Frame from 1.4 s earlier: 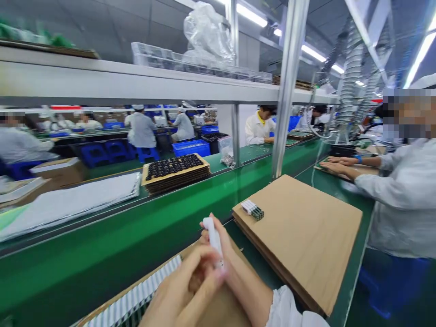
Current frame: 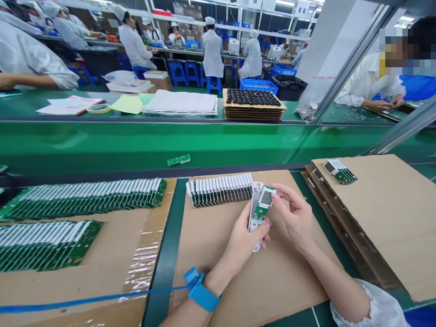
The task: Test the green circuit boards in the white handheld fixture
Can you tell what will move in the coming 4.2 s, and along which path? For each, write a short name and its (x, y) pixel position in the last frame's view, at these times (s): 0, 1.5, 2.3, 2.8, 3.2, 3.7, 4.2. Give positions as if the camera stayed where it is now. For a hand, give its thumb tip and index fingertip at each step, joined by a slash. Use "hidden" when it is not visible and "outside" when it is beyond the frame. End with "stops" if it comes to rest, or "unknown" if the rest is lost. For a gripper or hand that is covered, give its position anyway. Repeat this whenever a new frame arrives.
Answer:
green circuit board with display: (263, 203) (259, 204) (281, 220) stops
green circuit board with display: hidden hidden hidden (271, 179) (254, 210) (253, 204) (255, 204)
left hand: (274, 221)/(265, 200) (262, 212)/(262, 203) (259, 210)/(253, 201) (265, 215)/(257, 206) (262, 214)/(259, 200) (258, 211)/(260, 205) (260, 211)/(260, 203)
right hand: (273, 198)/(269, 188) (262, 207)/(260, 185) (263, 184)/(262, 177) (276, 172)/(273, 167) (263, 199)/(258, 189) (262, 203)/(256, 184) (266, 199)/(258, 184)

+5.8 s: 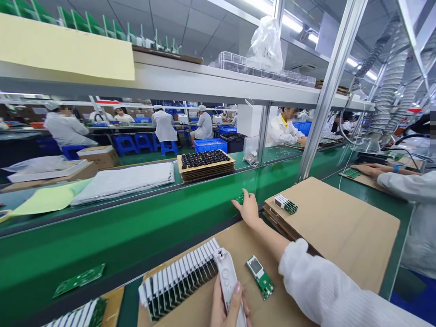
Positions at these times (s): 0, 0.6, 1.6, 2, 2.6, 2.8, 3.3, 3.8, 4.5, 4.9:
white handheld test fixture: hidden (217, 292) (241, 298) (240, 299) (238, 305) (237, 305) (237, 305) (241, 298) stops
green circuit board with display: (240, 197) (231, 277) (241, 276) (238, 280) (235, 284) (235, 283) (235, 283) (265, 264) (266, 276) (269, 281)
right hand: (235, 202)/(241, 191) (235, 323)/(226, 249) (243, 270)/(240, 255) (242, 277)/(236, 255) (242, 287)/(234, 256) (242, 286)/(234, 256) (241, 286)/(235, 257) (258, 246)/(256, 248) (257, 270)/(255, 256) (254, 261)/(256, 239)

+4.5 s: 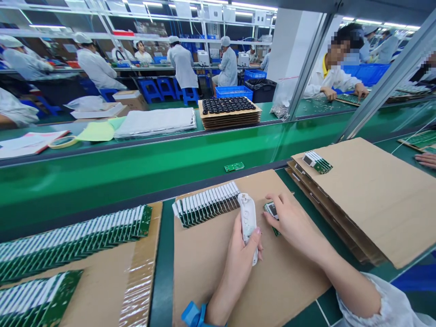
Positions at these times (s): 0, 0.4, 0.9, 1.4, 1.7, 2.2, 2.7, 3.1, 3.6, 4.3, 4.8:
white handheld test fixture: (249, 228) (248, 229) (248, 239) (240, 245) (236, 233) (243, 227) (254, 235) (248, 232) (250, 232) (251, 228) (249, 227)
green circuit board with display: (234, 167) (234, 167) (243, 172) (243, 196) (242, 236) (256, 218) (252, 229) (246, 221) (247, 222) (269, 224) (269, 225)
left hand: (260, 227)/(248, 209) (258, 228)/(246, 212) (258, 248)/(250, 220) (233, 237)/(245, 220) (249, 231)/(239, 216) (259, 227)/(244, 210) (264, 228)/(259, 212) (253, 224)/(254, 213) (254, 225)/(256, 217) (263, 227)/(250, 207) (260, 240)/(243, 207)
right hand: (267, 211)/(267, 200) (265, 204)/(270, 187) (250, 169)/(249, 165) unknown

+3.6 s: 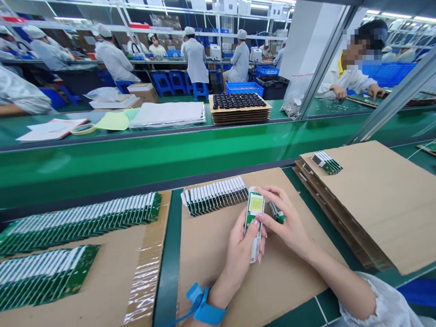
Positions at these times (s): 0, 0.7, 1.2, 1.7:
green circuit board with display: (255, 211) (277, 213) (274, 217) (274, 215)
left hand: (259, 217)/(261, 211) (267, 220)/(255, 201) (263, 232)/(248, 200) (263, 234)/(250, 200)
right hand: (260, 214)/(256, 191) (270, 209)/(266, 198) (268, 207)/(267, 200) (271, 218)/(269, 198)

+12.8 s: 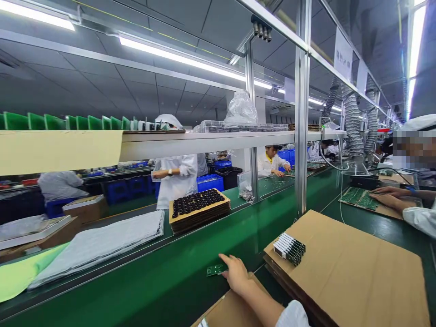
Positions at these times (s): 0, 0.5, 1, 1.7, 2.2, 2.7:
green circuit board with display: hidden (254, 299) outside outside stops

